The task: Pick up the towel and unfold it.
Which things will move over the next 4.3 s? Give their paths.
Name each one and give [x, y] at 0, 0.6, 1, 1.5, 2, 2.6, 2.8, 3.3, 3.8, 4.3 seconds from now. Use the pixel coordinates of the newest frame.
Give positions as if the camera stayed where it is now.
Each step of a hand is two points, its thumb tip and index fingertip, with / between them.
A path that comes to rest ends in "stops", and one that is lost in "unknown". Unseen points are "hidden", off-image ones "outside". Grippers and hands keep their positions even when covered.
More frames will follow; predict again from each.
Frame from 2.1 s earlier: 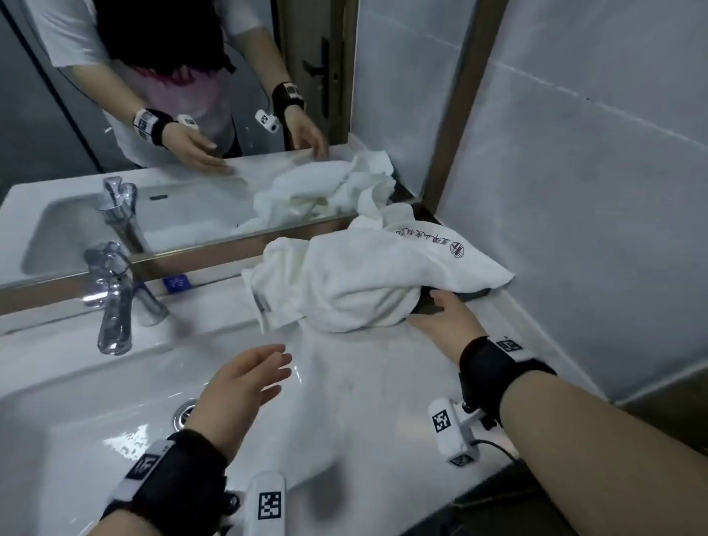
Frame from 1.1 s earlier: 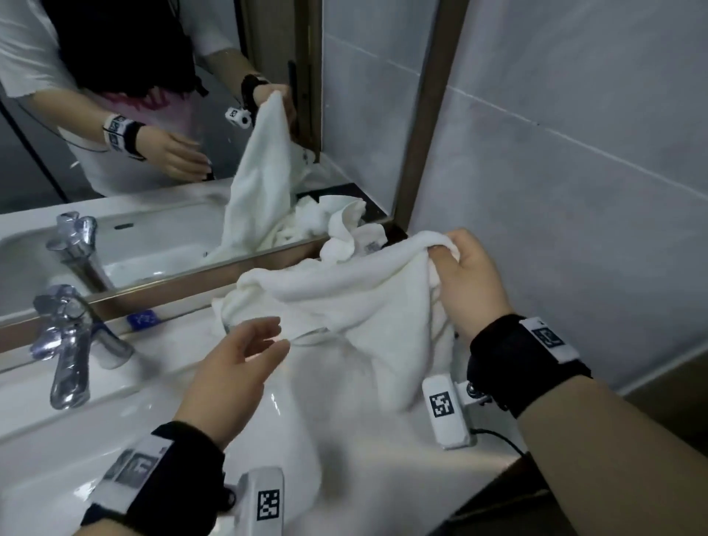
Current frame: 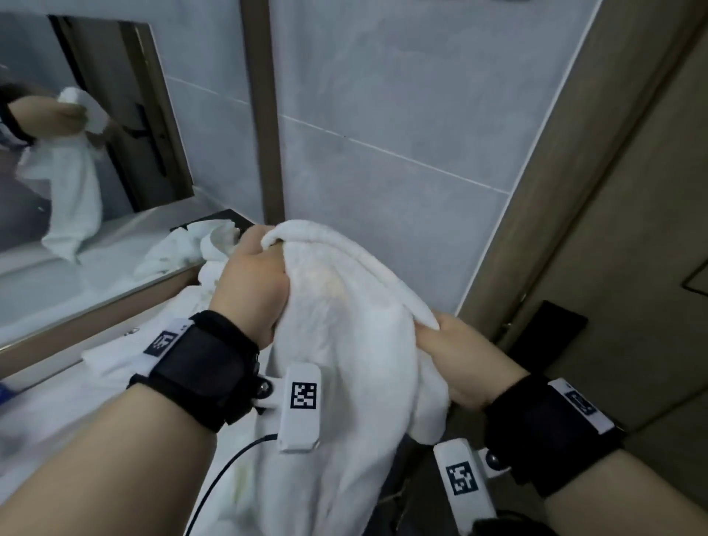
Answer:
white towel with red logo: [348, 370] [507, 390] [538, 415] [626, 471] outside outside outside [699, 529] [707, 534] [689, 522]
left hand: [291, 242]/[297, 235] [458, 321]/[492, 340] [521, 342]/[521, 320] [616, 357]/[615, 370] outside/[702, 441] [563, 417]/[552, 433] [584, 401]/[589, 409] [619, 385]/[634, 353] [646, 379]/[671, 382] [620, 407]/[655, 398]
right hand: [395, 324]/[384, 332] [555, 273]/[518, 262] [589, 316]/[577, 277] [631, 400]/[649, 356] outside outside outside outside outside outside

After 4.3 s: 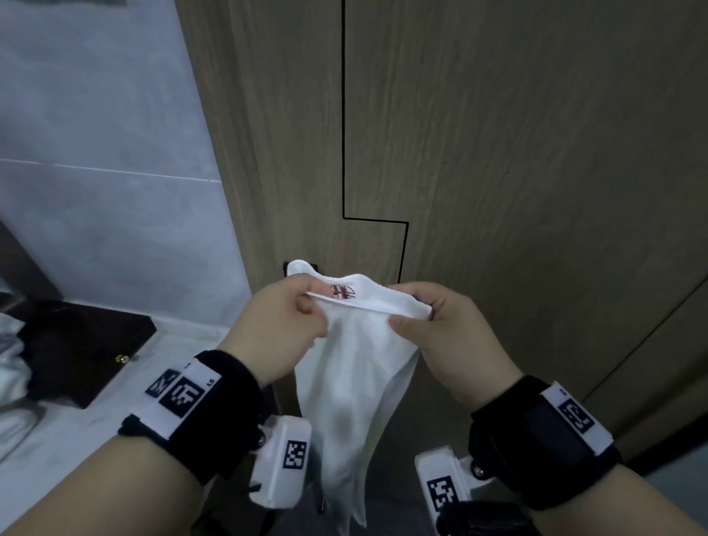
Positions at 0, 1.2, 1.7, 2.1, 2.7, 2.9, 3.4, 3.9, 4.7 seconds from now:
white towel with red logo: [352, 381] [323, 373] [342, 397] [326, 399] [333, 396] [332, 394] [308, 409] [260, 421] [185, 453]
left hand: [323, 322]/[336, 305] [309, 287]/[282, 290] [293, 296]/[265, 303] [276, 287]/[259, 300] [262, 303]/[237, 300] [262, 303]/[230, 301] [231, 328]/[225, 314] [161, 330]/[155, 357] [86, 396]/[89, 404]
right hand: [394, 322]/[379, 300] [402, 315]/[410, 319] [408, 290]/[422, 303] [401, 330]/[411, 318] [403, 291]/[409, 292] [402, 288]/[407, 288] [361, 303]/[368, 290] [309, 300]/[310, 293] [239, 316]/[240, 313]

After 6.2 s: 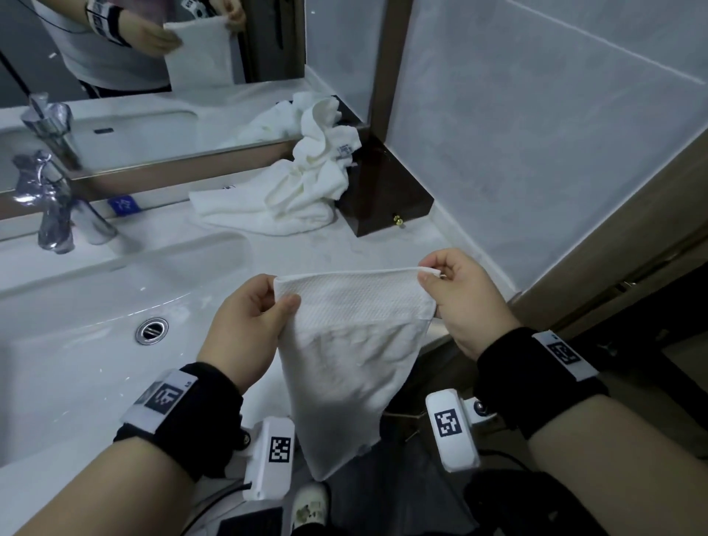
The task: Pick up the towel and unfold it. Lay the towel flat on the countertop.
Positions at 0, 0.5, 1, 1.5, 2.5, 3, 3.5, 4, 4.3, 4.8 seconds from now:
white towel with red logo: [348, 359] [334, 337] [328, 335] [336, 328] [346, 331] [347, 329] [348, 330] stops
left hand: [293, 296]/[297, 297] [283, 289]/[284, 287] [276, 294]/[275, 291] [280, 287]/[270, 280] [278, 289]/[292, 275] [285, 282]/[286, 275] [277, 286]/[282, 284] [259, 290]/[276, 295] [293, 286]/[277, 297] [301, 287]/[303, 280]
right hand: [419, 272]/[418, 267] [381, 260]/[386, 264] [372, 283]/[360, 261] [364, 267]/[358, 264] [369, 267]/[360, 260] [365, 266]/[364, 257] [367, 264]/[363, 260] [367, 264]/[374, 264] [374, 268]/[373, 269] [371, 269]/[382, 272]

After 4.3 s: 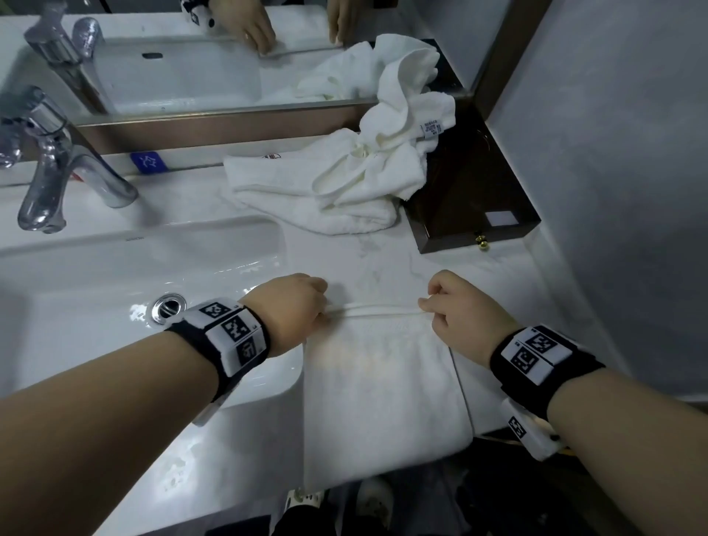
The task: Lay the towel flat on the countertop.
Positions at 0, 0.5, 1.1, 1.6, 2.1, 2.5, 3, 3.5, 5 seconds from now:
left hand: [324, 311]/[301, 323] [333, 313]/[338, 305] [331, 318]/[338, 311] [318, 326]/[341, 321] [315, 334]/[346, 327] [316, 332]/[348, 334] [326, 321]/[337, 319] [320, 327]/[316, 328] [299, 327]/[309, 321]
right hand: [434, 308]/[431, 309] [430, 309]/[444, 318] [422, 300]/[447, 317] [434, 315]/[424, 300] [435, 319]/[425, 317] [436, 321]/[425, 317] [430, 326]/[438, 334] [434, 340]/[441, 335] [430, 333]/[430, 324]

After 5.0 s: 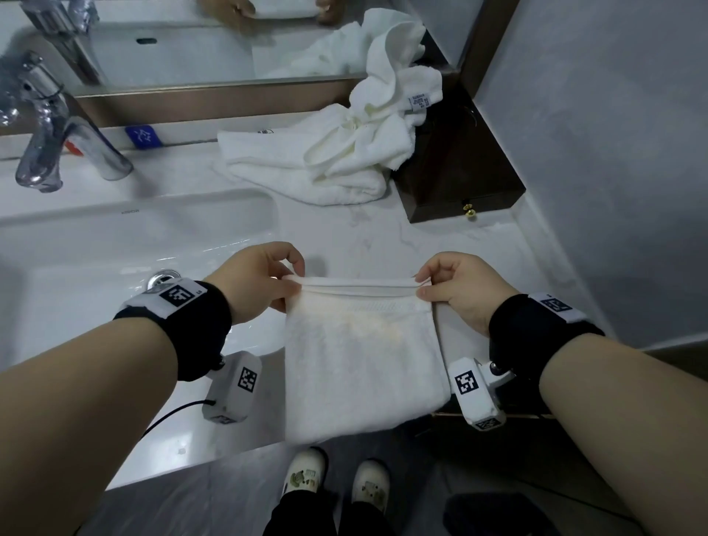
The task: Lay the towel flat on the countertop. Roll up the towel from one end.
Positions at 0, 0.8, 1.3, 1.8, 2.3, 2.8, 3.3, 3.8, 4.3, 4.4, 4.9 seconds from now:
white towel with red logo: [364, 356] [364, 340] [364, 338] [368, 340] [364, 341] [364, 342] [365, 344] [366, 346] [366, 349] stops
left hand: [292, 288]/[301, 280] [299, 268]/[315, 244] [300, 258]/[313, 256] [312, 264]/[317, 259] [308, 268]/[317, 257] [305, 270]/[311, 261] [302, 275]/[311, 263] [299, 276]/[310, 267] [292, 276]/[311, 281] [276, 276]/[310, 280] [296, 274]/[298, 285]
right hand: [419, 295]/[419, 284] [420, 273]/[417, 256] [417, 263]/[415, 253] [419, 249]/[420, 252] [416, 267]/[419, 255] [411, 261]/[410, 253] [412, 265]/[412, 257] [411, 273]/[399, 255] [414, 270]/[404, 277] [413, 272]/[406, 280] [424, 296]/[421, 303]

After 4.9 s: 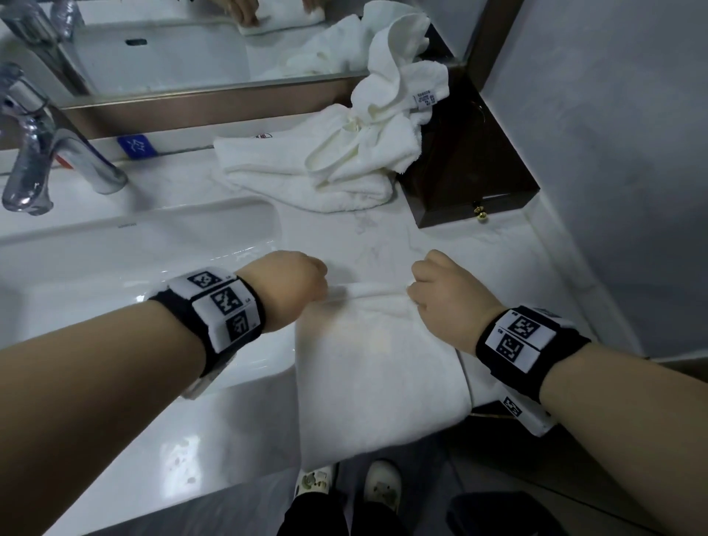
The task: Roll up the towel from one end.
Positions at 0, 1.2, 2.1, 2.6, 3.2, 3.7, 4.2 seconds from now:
white towel with red logo: [379, 368] [383, 367] [385, 359] [388, 360] [389, 357] [390, 367] [387, 369]
left hand: [302, 288]/[305, 300] [310, 288]/[349, 285] [313, 284]/[347, 269] [323, 269]/[333, 271] [321, 284]/[337, 283] [339, 289]/[342, 297] [342, 292]/[346, 283]
right hand: [436, 307]/[435, 315] [441, 288]/[423, 289] [423, 269]/[429, 270] [440, 278]/[436, 284] [432, 271]/[416, 265] [435, 280]/[424, 280] [430, 298]/[429, 293]

